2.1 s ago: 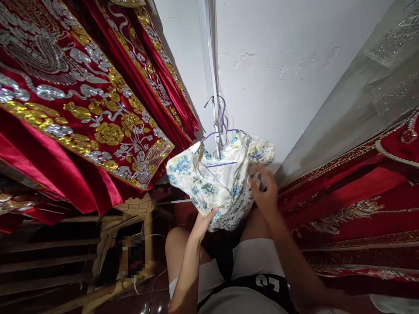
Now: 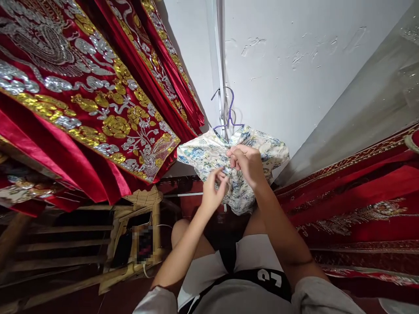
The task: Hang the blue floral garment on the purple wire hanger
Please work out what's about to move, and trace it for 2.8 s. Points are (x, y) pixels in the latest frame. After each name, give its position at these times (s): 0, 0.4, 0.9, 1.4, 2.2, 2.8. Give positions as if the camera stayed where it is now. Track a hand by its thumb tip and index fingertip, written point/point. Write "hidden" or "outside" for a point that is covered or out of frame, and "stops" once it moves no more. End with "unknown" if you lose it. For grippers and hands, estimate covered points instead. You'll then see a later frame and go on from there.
blue floral garment: (232, 166) (228, 162) (230, 170) (229, 206) (221, 195) (221, 178)
left hand: (226, 179)/(227, 171) (213, 144)/(214, 147) (186, 173)/(189, 172) (237, 193)/(241, 195) (203, 202)/(196, 212) (181, 154)/(181, 161)
right hand: (231, 147)/(226, 156) (229, 159)/(233, 169) (232, 190)/(232, 198) unknown

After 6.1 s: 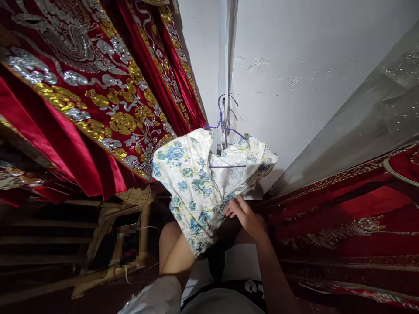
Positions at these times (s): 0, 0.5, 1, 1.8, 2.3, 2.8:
blue floral garment: (206, 181) (207, 179) (225, 169) (222, 172) (222, 174) (228, 206)
right hand: (230, 201)/(228, 206) (223, 199)/(224, 212) (227, 188)/(226, 195) (225, 155)/(223, 164) (222, 195)/(221, 202) (232, 188)/(224, 195)

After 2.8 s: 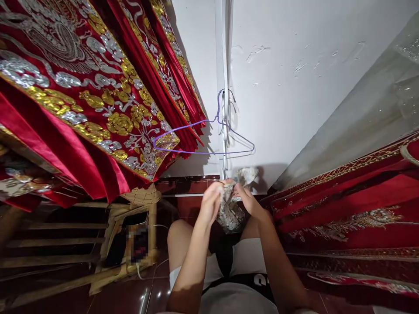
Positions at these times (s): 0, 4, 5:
blue floral garment: (232, 202) (231, 190) (220, 177)
purple wire hanger: (211, 134) (243, 146) (227, 136)
left hand: (220, 186)/(222, 191) (207, 170)/(220, 179) (215, 198)/(211, 189)
right hand: (236, 184)/(228, 191) (303, 161)/(296, 165) (235, 193)/(232, 204)

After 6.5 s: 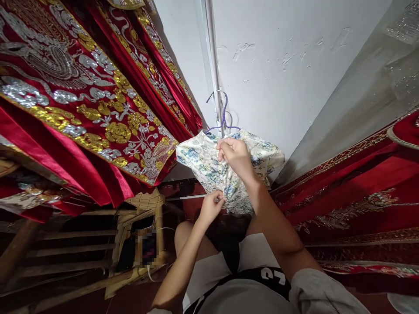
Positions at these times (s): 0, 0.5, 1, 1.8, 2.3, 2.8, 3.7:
blue floral garment: (229, 170) (223, 166) (226, 170) (225, 206) (215, 192) (218, 180) (232, 186)
purple wire hanger: (223, 130) (223, 130) (223, 130) (223, 130) (223, 130) (223, 130) (229, 137)
left hand: (225, 195)/(224, 197) (207, 139)/(210, 143) unknown
right hand: (215, 139)/(216, 149) (222, 157)/(228, 167) (228, 185)/(230, 195) (229, 186)/(221, 194) (227, 154)/(222, 150) (240, 163)/(244, 169) (264, 154)/(279, 131)

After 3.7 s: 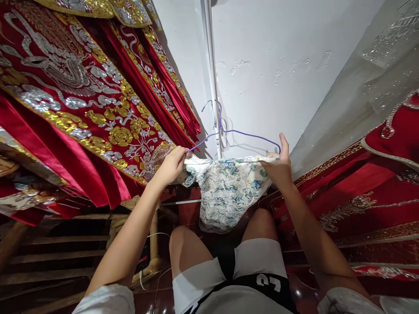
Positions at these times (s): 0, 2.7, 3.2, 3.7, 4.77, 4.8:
blue floral garment: (228, 190) (217, 183) (219, 172) (223, 174) (225, 173) (226, 175)
purple wire hanger: (226, 143) (207, 141) stops
left hand: (187, 156)/(191, 160) (202, 204)/(205, 198) (222, 205)/(225, 206) (227, 203)/(228, 206) (185, 186)/(194, 186) (188, 189)/(197, 189)
right hand: (259, 160)/(272, 139) (221, 201)/(221, 214) (216, 198)/(218, 210) (216, 146)/(216, 157) (226, 194)/(226, 204) (227, 194)/(227, 205)

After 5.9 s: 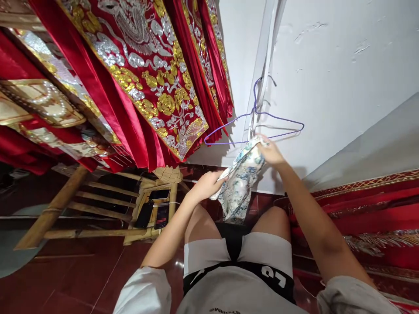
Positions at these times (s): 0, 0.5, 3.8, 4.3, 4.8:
blue floral garment: (240, 179) (241, 177) (250, 158) (247, 157) (241, 169)
purple wire hanger: (254, 125) (254, 125) (281, 113) (274, 115) (256, 126)
left hand: (228, 179)/(227, 184) (209, 152)/(213, 151) (220, 165)/(229, 164) (233, 181)/(230, 172) (233, 192)/(227, 182)
right hand: (256, 143)/(255, 136) (265, 158)/(274, 163) (295, 151)/(316, 125) (289, 147)/(310, 121) (269, 178)/(271, 169)

